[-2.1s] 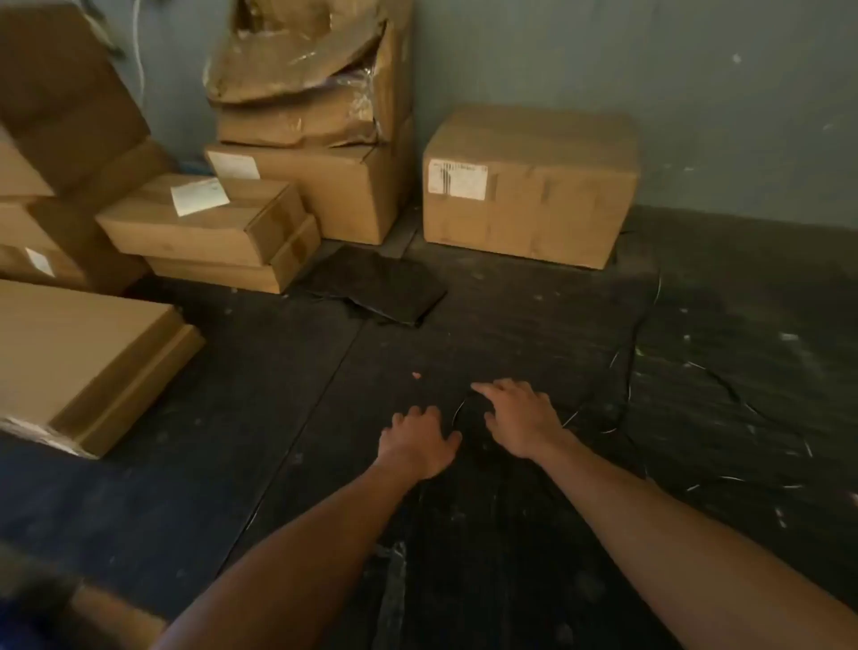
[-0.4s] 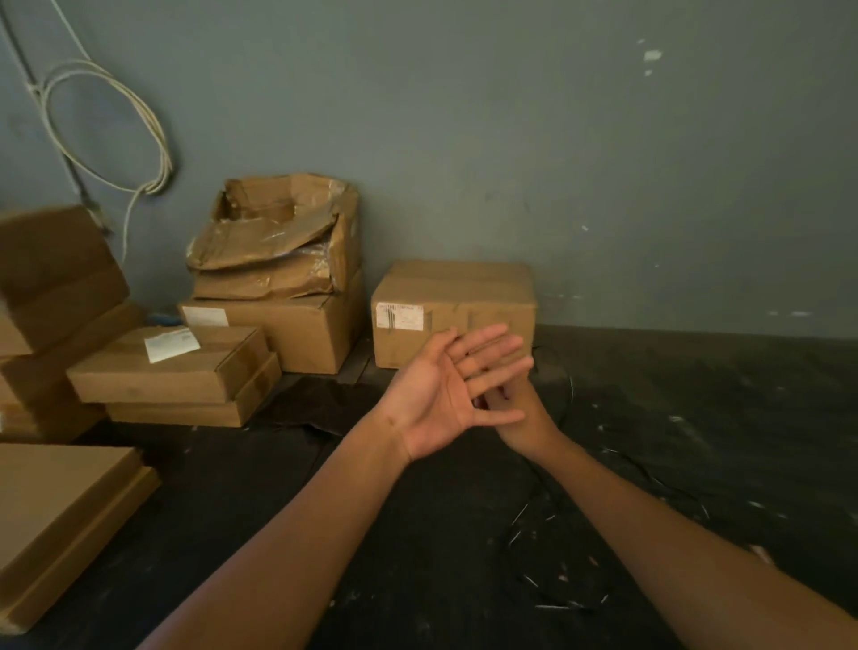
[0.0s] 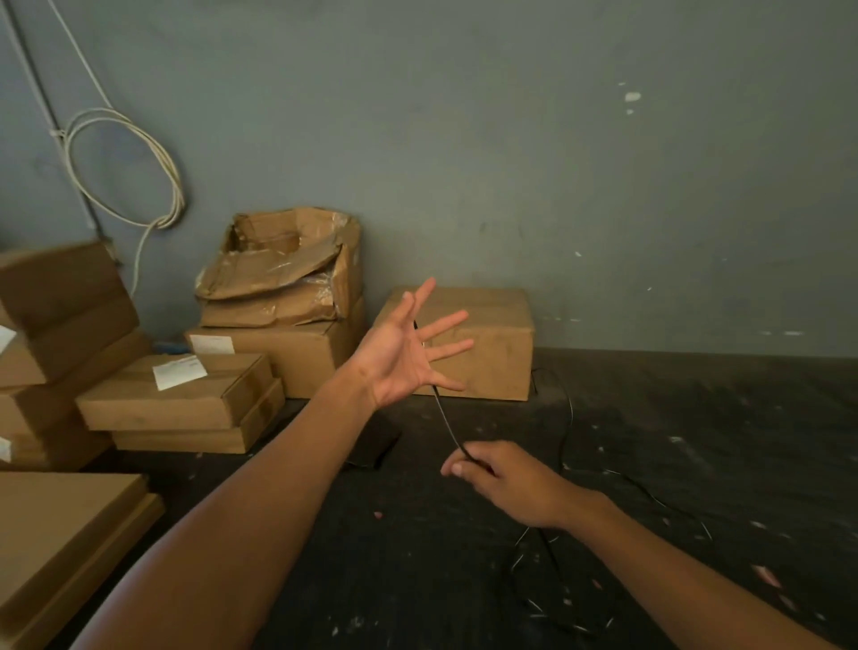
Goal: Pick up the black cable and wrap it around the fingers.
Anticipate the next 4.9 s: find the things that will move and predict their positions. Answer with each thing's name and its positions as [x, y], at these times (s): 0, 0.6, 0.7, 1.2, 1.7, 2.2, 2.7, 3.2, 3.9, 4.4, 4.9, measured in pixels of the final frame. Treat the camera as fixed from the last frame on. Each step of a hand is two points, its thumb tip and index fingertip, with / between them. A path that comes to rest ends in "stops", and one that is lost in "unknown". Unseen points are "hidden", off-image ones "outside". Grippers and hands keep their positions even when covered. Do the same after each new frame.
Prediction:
black cable: [503, 489] [618, 455] [633, 458] [588, 473] [449, 448] [553, 423] [545, 422] [460, 378] [458, 357] [483, 410] [473, 380]
left hand: [416, 292]/[437, 282] [445, 375]/[474, 374] [460, 394]/[493, 395] [492, 382]/[564, 368] [429, 275]/[461, 260] [453, 361]/[485, 352] [492, 382]/[552, 374] [480, 284]/[533, 266] [448, 273]/[475, 258] [495, 392]/[536, 392] [491, 324]/[552, 309]
right hand: [453, 463]/[438, 467] [498, 333]/[511, 340] [510, 312]/[520, 313] [509, 358]/[511, 375] [439, 476]/[421, 474] [488, 353]/[488, 355] [515, 335]/[508, 344] [455, 464]/[433, 450] [472, 403]/[476, 426] [515, 310]/[532, 310] [513, 380]/[505, 400]

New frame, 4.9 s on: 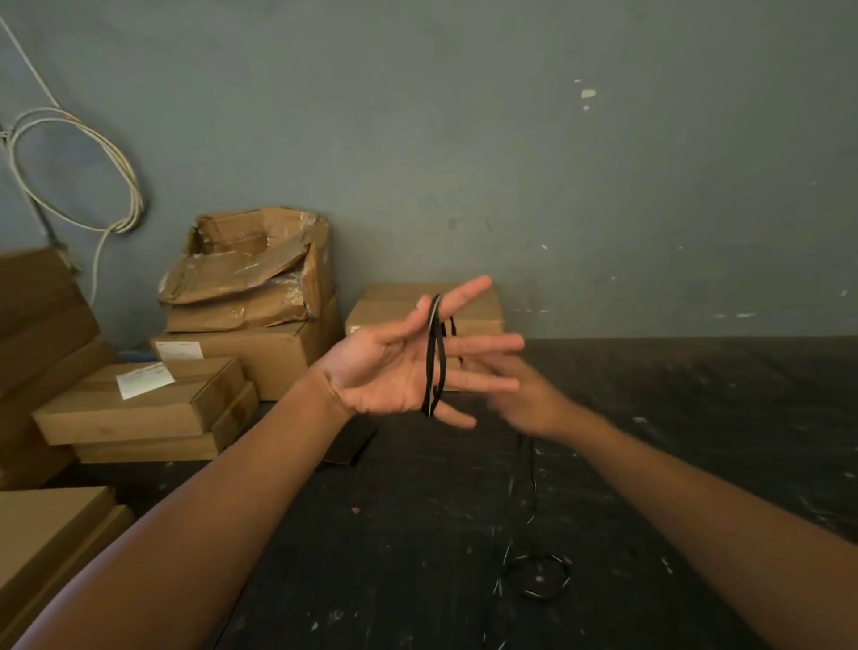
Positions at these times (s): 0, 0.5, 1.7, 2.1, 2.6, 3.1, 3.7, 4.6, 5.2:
black cable: [437, 369] [406, 339] [460, 392] [467, 341] [431, 341] [446, 391] [453, 401] [418, 335] [422, 358]
left hand: [444, 311]/[501, 295] [395, 271]/[428, 254] [477, 348]/[532, 342] [477, 284]/[529, 268] [429, 288]/[460, 278] [457, 353]/[488, 354] [472, 362]/[525, 362] [405, 291]/[434, 276] [415, 313]/[442, 303]
right hand: [474, 367]/[468, 387] [397, 465]/[383, 469] [495, 321]/[485, 325] [436, 455]/[420, 446] [439, 408]/[452, 431] [469, 347]/[480, 336] [493, 333]/[480, 341] [431, 427]/[423, 438] [462, 359]/[470, 360]

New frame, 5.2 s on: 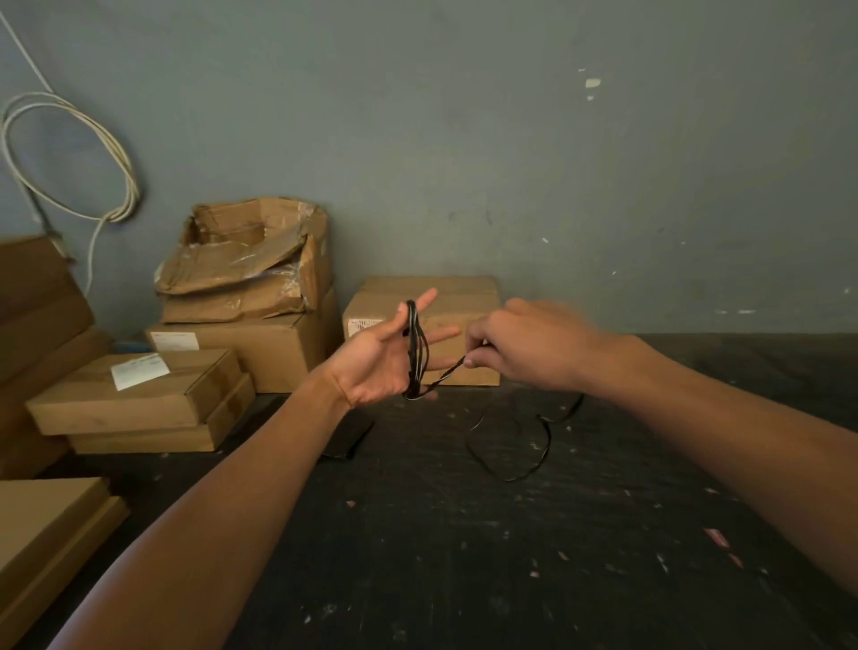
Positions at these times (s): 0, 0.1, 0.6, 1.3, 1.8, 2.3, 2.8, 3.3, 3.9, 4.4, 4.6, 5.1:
black cable: [417, 352] [424, 361] [440, 419] [446, 340] [410, 315] [416, 358] [434, 393] [435, 339] [392, 307] [396, 349] [409, 384] [430, 395]
left hand: [411, 306]/[439, 296] [424, 316]/[455, 307] [463, 381]/[499, 385] [458, 294]/[512, 282] [398, 266]/[426, 253] [412, 312]/[442, 303] [450, 350]/[496, 349] [443, 292]/[498, 277] [382, 259]/[417, 243] [396, 302]/[429, 292] [420, 339]/[456, 337] [451, 358]/[499, 351]
right hand: [457, 354]/[466, 355] [463, 348]/[473, 344] [486, 314]/[483, 314] [479, 437]/[450, 416] [421, 437]/[413, 430] [453, 357]/[462, 369] [467, 298]/[473, 300] [433, 367]/[421, 361] [400, 413]/[387, 423] [427, 347]/[444, 364] [450, 313]/[455, 313] [468, 313]/[464, 322]

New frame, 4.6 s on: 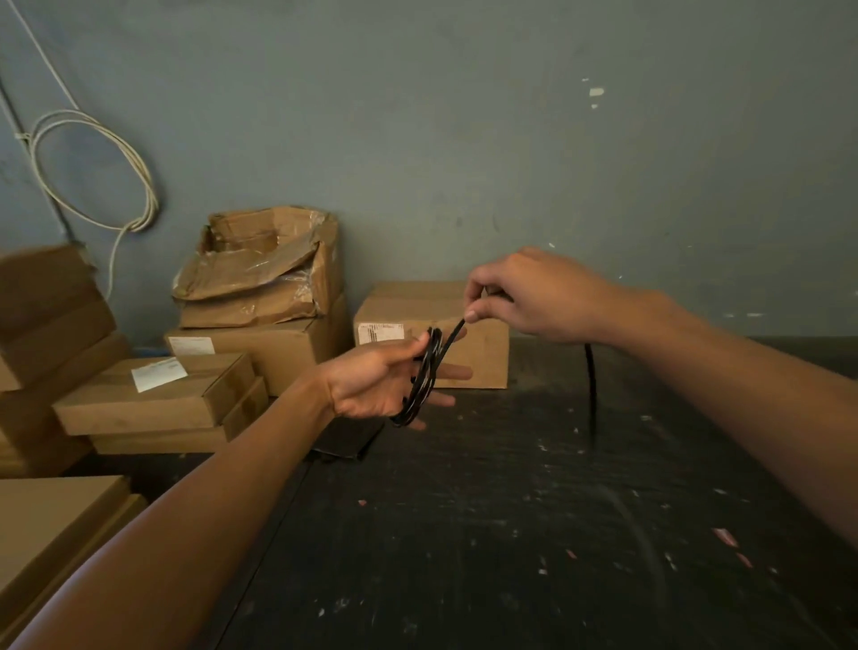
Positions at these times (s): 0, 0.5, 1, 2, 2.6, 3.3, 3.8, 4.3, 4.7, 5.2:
black cable: [421, 379] [441, 389] [428, 335] [406, 372] [437, 400] [423, 336] [415, 326] [428, 339] [439, 376] [466, 395]
left hand: [430, 337]/[465, 336] [461, 353]/[506, 347] [434, 288]/[484, 277] [412, 334]/[440, 329] [461, 366]/[504, 365] [429, 294]/[476, 279] [395, 293]/[427, 270] [405, 303]/[437, 286] [419, 335]/[456, 326] [461, 363]/[492, 373]
right hand: [459, 312]/[464, 312] [476, 312]/[472, 321] [431, 410]/[415, 421] [450, 342]/[455, 360] [469, 299]/[479, 304] [441, 404]/[419, 400] [451, 384]/[449, 374] [457, 395]/[451, 384] [455, 425]/[451, 414] [459, 430]/[463, 394]

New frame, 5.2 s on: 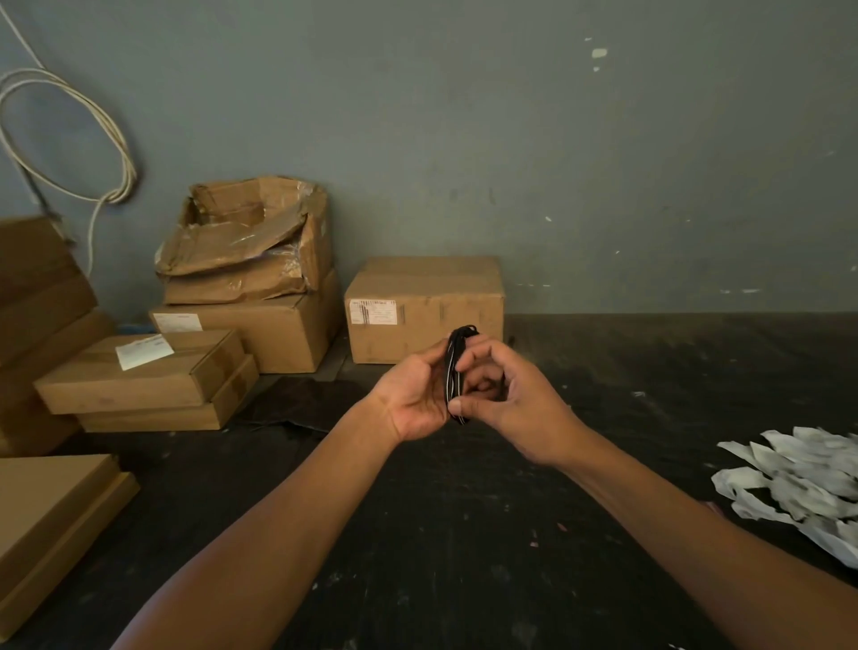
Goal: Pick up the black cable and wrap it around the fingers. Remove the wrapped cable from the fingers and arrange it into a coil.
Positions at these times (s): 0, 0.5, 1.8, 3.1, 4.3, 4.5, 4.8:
black cable: [459, 373] [484, 384] [489, 439] [468, 474] [493, 527] [499, 515] [498, 503]
small black strap with metal buckle: hidden hidden outside outside [561, 505] [535, 468] [524, 453]
left hand: [454, 339]/[486, 350] [472, 346]/[482, 362] [478, 405]/[496, 415] [473, 422]/[471, 424] [504, 469]/[520, 488] [521, 453]/[525, 480] [515, 430]/[516, 464]
right hand: [451, 408]/[456, 372] [465, 393]/[477, 362] [492, 440]/[494, 443] [575, 509]/[574, 499] [567, 503]/[558, 490] [540, 472]/[533, 456] [525, 453]/[516, 443]

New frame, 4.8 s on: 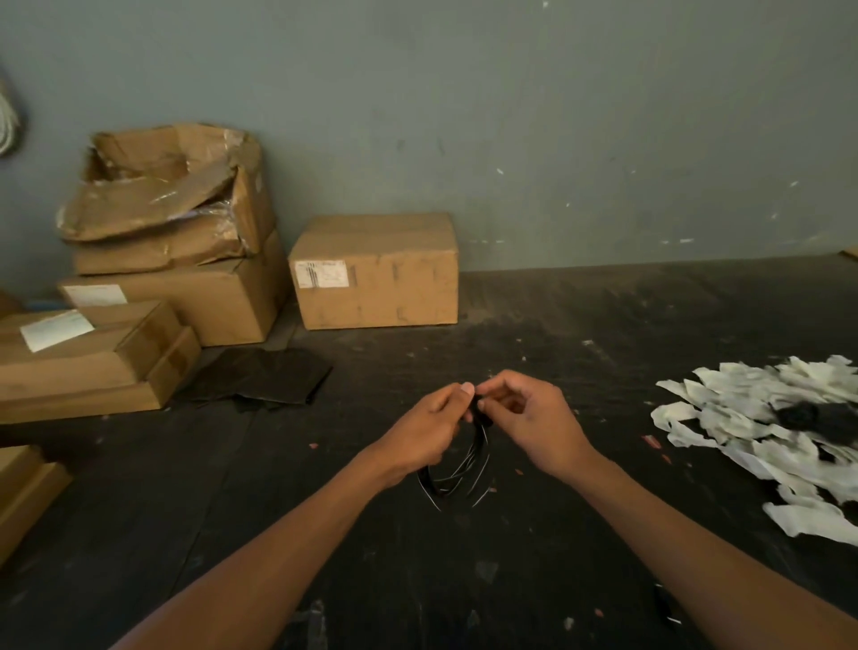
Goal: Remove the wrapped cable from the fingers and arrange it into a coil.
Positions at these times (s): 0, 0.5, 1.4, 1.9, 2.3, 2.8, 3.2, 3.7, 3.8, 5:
black cable: [456, 456] [428, 437] [442, 427] [465, 420] [462, 430] [461, 451] [468, 454] [474, 455] [476, 455] [468, 412]
small black strap with metal buckle: [479, 405] [453, 391] [463, 426] [475, 421] [459, 388] [462, 407] [472, 411] [482, 413] [486, 413] hidden
left hand: [470, 383]/[472, 416] [436, 371]/[443, 396] [432, 372]/[434, 376] [461, 391]/[461, 392] [454, 392]/[449, 380] [452, 405]/[458, 412] [463, 407]/[469, 409] [474, 411]/[482, 418] [474, 407]/[481, 416] [439, 387]/[462, 393]
right hand: [480, 405]/[472, 396] [484, 410]/[473, 411] [464, 438]/[468, 425] [462, 418]/[479, 410] [470, 417]/[486, 393] [469, 428]/[474, 406] [482, 418]/[469, 403] [487, 412]/[484, 400] [487, 411]/[481, 380] [507, 432]/[504, 408]

